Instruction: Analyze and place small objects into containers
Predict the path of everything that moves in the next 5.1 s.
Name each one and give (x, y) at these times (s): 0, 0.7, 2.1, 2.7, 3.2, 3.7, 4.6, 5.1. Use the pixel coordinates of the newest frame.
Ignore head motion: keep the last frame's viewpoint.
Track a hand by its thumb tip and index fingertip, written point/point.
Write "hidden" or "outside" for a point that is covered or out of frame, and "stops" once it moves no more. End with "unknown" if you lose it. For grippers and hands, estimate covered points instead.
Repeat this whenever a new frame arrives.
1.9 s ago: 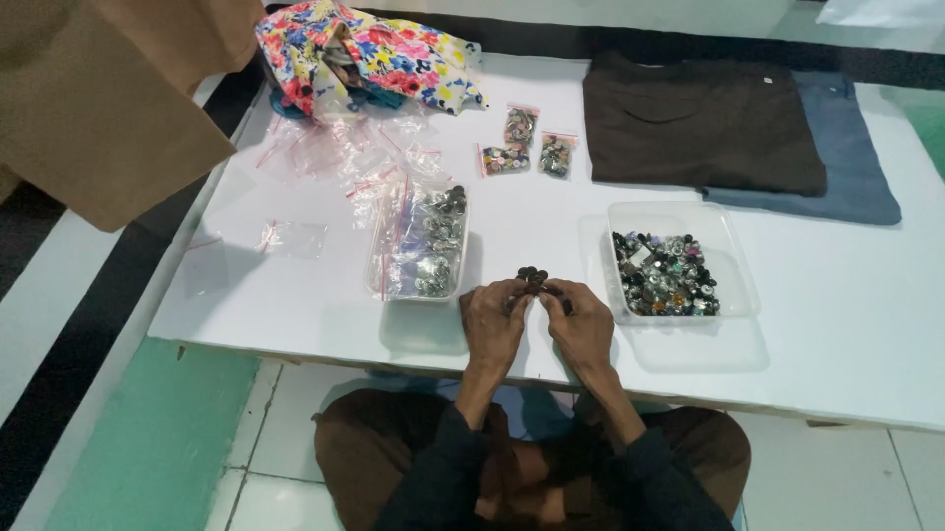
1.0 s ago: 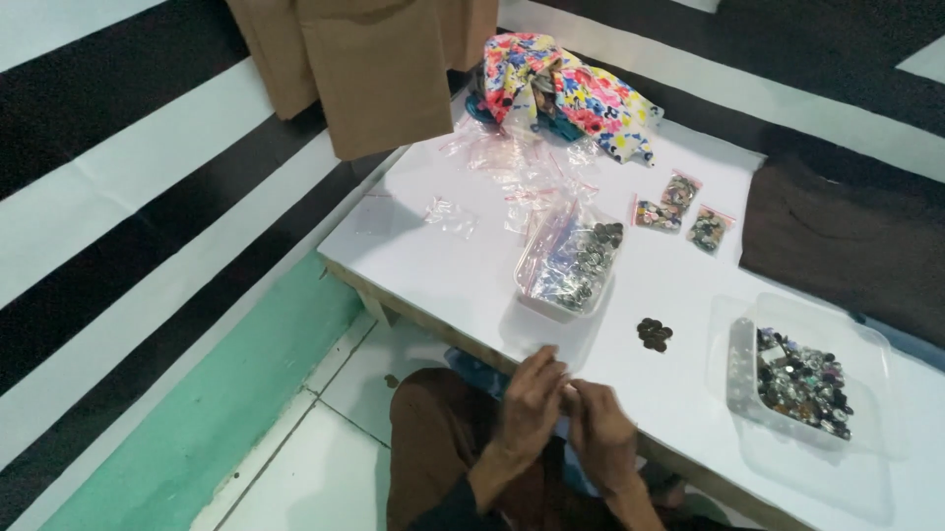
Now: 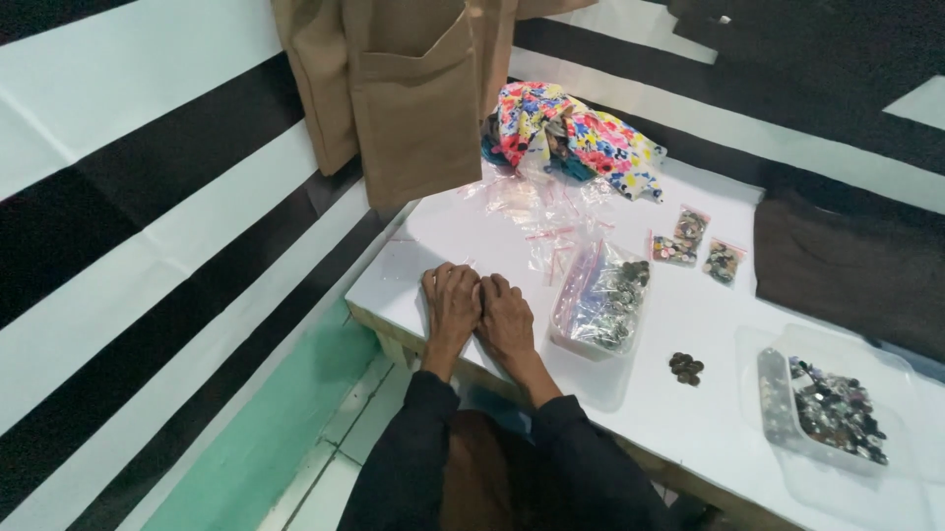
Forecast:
small clear zip bag: (478, 273) (632, 427) (718, 383) (734, 387) (736, 366) (784, 364) (743, 376) (728, 372)
left hand: (479, 283)/(477, 282) (643, 437)/(640, 416) (778, 420)/(763, 406) (767, 402)/(768, 401) (746, 389)/(753, 392) (784, 388)/(807, 372) (762, 389)/(760, 376) (742, 377)/(738, 373)
right hand: (477, 304)/(482, 281) (680, 438)/(672, 425) (780, 425)/(792, 412) (776, 420)/(791, 396) (772, 414)/(760, 396) (825, 392)/(806, 382) (784, 398)/(778, 387) (773, 394)/(764, 372)

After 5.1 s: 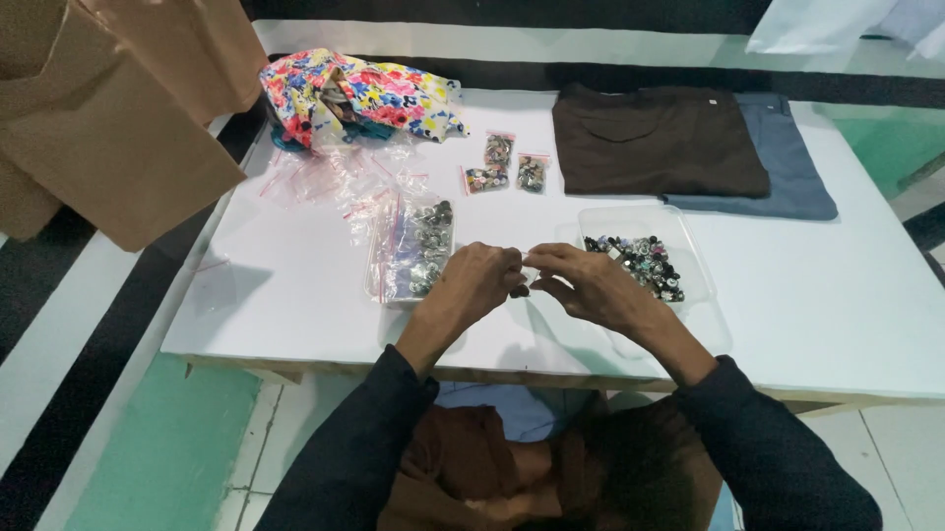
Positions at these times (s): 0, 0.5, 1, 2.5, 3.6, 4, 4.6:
small clear zip bag: (527, 274) (531, 265) (531, 269) (481, 278) stops
left hand: (518, 277)/(517, 275) (510, 282)/(524, 257) (520, 290)/(533, 269) (473, 273)/(479, 269) stops
right hand: (539, 282)/(523, 266) (547, 272)/(539, 273) (547, 270)/(540, 271) (530, 284)/(517, 256) (534, 284)/(528, 276) (515, 261)/(507, 253) (532, 265)/(523, 254)

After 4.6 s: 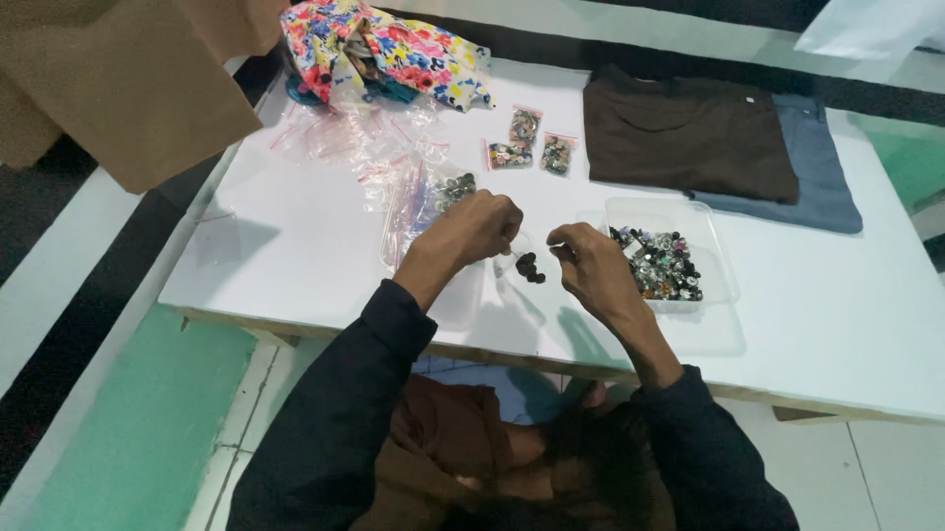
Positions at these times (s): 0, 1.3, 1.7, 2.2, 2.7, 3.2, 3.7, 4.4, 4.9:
bunch of dark brown buttons: (529, 267) (526, 262) (526, 263) (528, 268) (519, 260) (521, 265) (520, 267) (491, 265) (486, 264)
right hand: (559, 250)/(550, 238) (532, 246)/(523, 237) (549, 248)/(540, 237) (541, 266)/(533, 259) (527, 248)/(518, 233) (541, 277)/(537, 269) (529, 273)/(528, 266) (540, 240)/(534, 228) (531, 266)/(525, 257)

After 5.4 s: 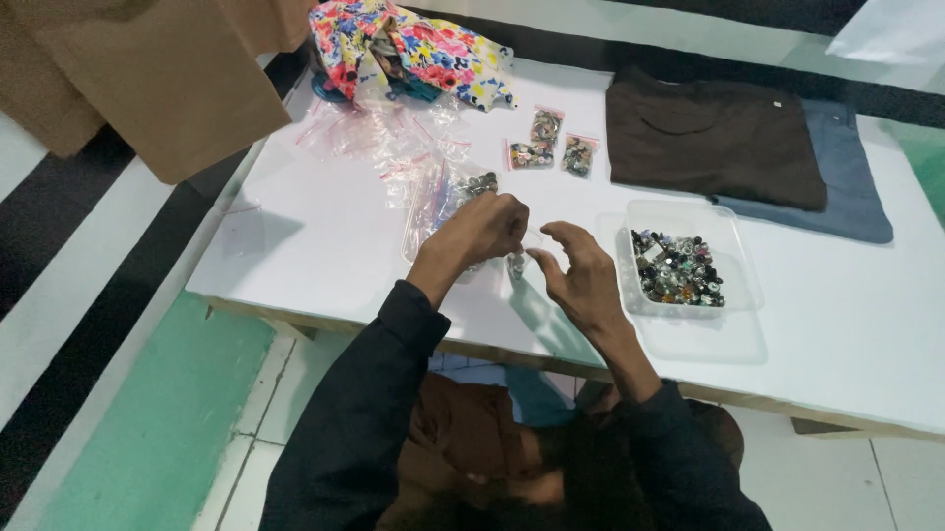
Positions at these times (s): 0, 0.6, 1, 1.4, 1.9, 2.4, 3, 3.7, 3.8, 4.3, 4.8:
small clear zip bag: (518, 255) (542, 270) (554, 287) (562, 290) (479, 216) (455, 208) (458, 208) (465, 197) stops
bunch of dark brown buttons: (515, 265) (539, 280) (552, 296) (560, 298) (499, 219) (470, 204) (471, 206) (480, 201) stops
left hand: (517, 248)/(515, 242) (540, 257)/(541, 243) (557, 278)/(553, 268) (564, 278)/(561, 279) (463, 208)/(454, 209) (441, 206)/(431, 184) (433, 204)/(426, 183) (440, 200)/(422, 172) (448, 192)/(434, 165) (656, 254)/(669, 245) (647, 249)/(651, 255)
right hand: (532, 250)/(544, 225) (567, 267)/(568, 224) (564, 272)/(559, 266) (572, 278)/(566, 269) (497, 220)/(510, 200) (465, 215)/(474, 186) (467, 218)/(479, 185) (503, 217)/(511, 182) (526, 217)/(536, 182) (654, 272)/(645, 260) (696, 276)/(689, 274)

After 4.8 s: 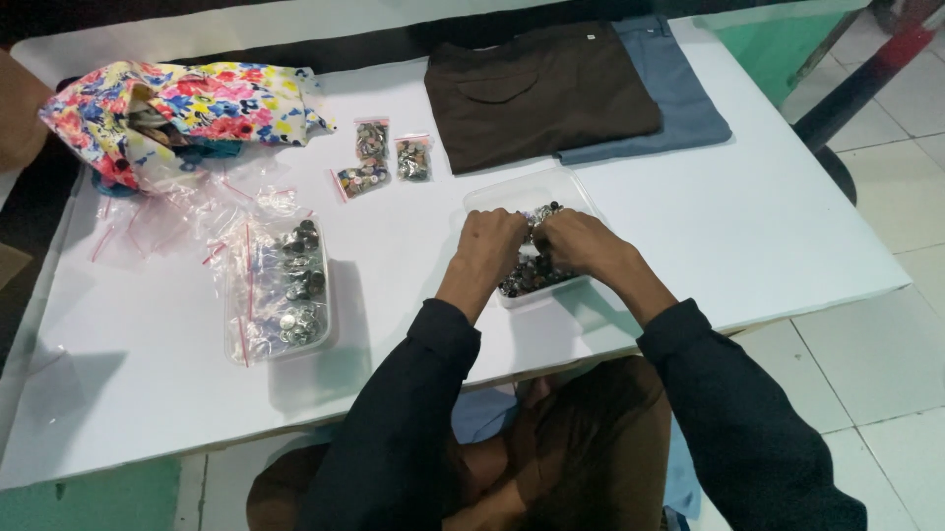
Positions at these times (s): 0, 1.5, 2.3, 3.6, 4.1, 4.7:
few black and silver buttons: hidden hidden hidden (515, 208) (425, 271) (417, 286)
left hand: (503, 237)/(509, 243) (500, 226)/(512, 219) (513, 227)/(522, 218) (513, 213)/(518, 198) (418, 279)/(415, 262) (417, 297)/(406, 273)
right hand: (556, 249)/(551, 247) (543, 220)/(537, 217) (528, 223)/(521, 224) (524, 213)/(515, 201) (434, 275)/(427, 268) (426, 292)/(424, 262)

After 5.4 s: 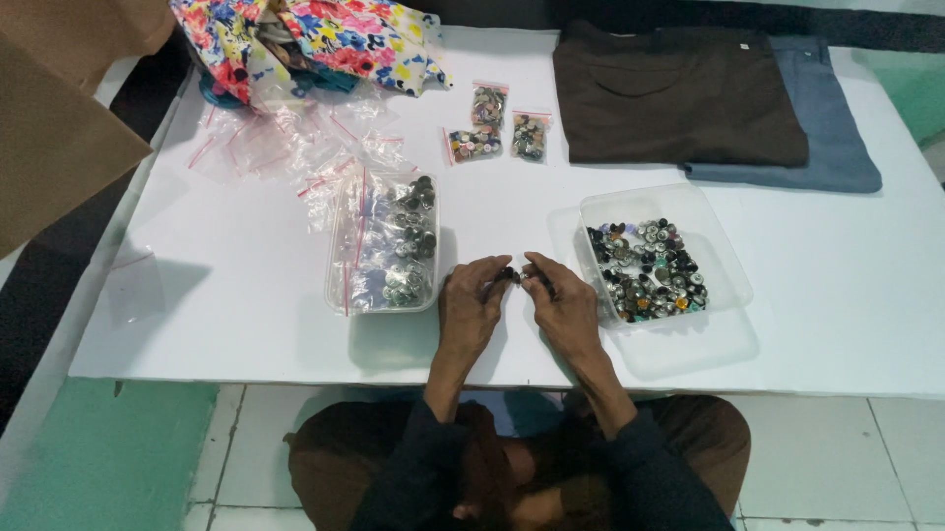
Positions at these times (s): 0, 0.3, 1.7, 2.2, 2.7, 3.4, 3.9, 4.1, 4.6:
left hand: (504, 279)/(509, 258) (513, 279)/(517, 264) (615, 255)/(629, 236) (620, 228)/(637, 235) (623, 229)/(633, 225) (626, 233)/(631, 232) (626, 228)/(633, 228) (623, 225)/(635, 224) (661, 215)/(655, 201)
right hand: (526, 279)/(528, 253) (525, 276)/(526, 255) (636, 252)/(613, 250) (673, 233)/(666, 230) (673, 231)/(658, 234) (666, 231)/(661, 233) (667, 229)/(660, 240) (654, 236)/(654, 245) (667, 219)/(659, 207)

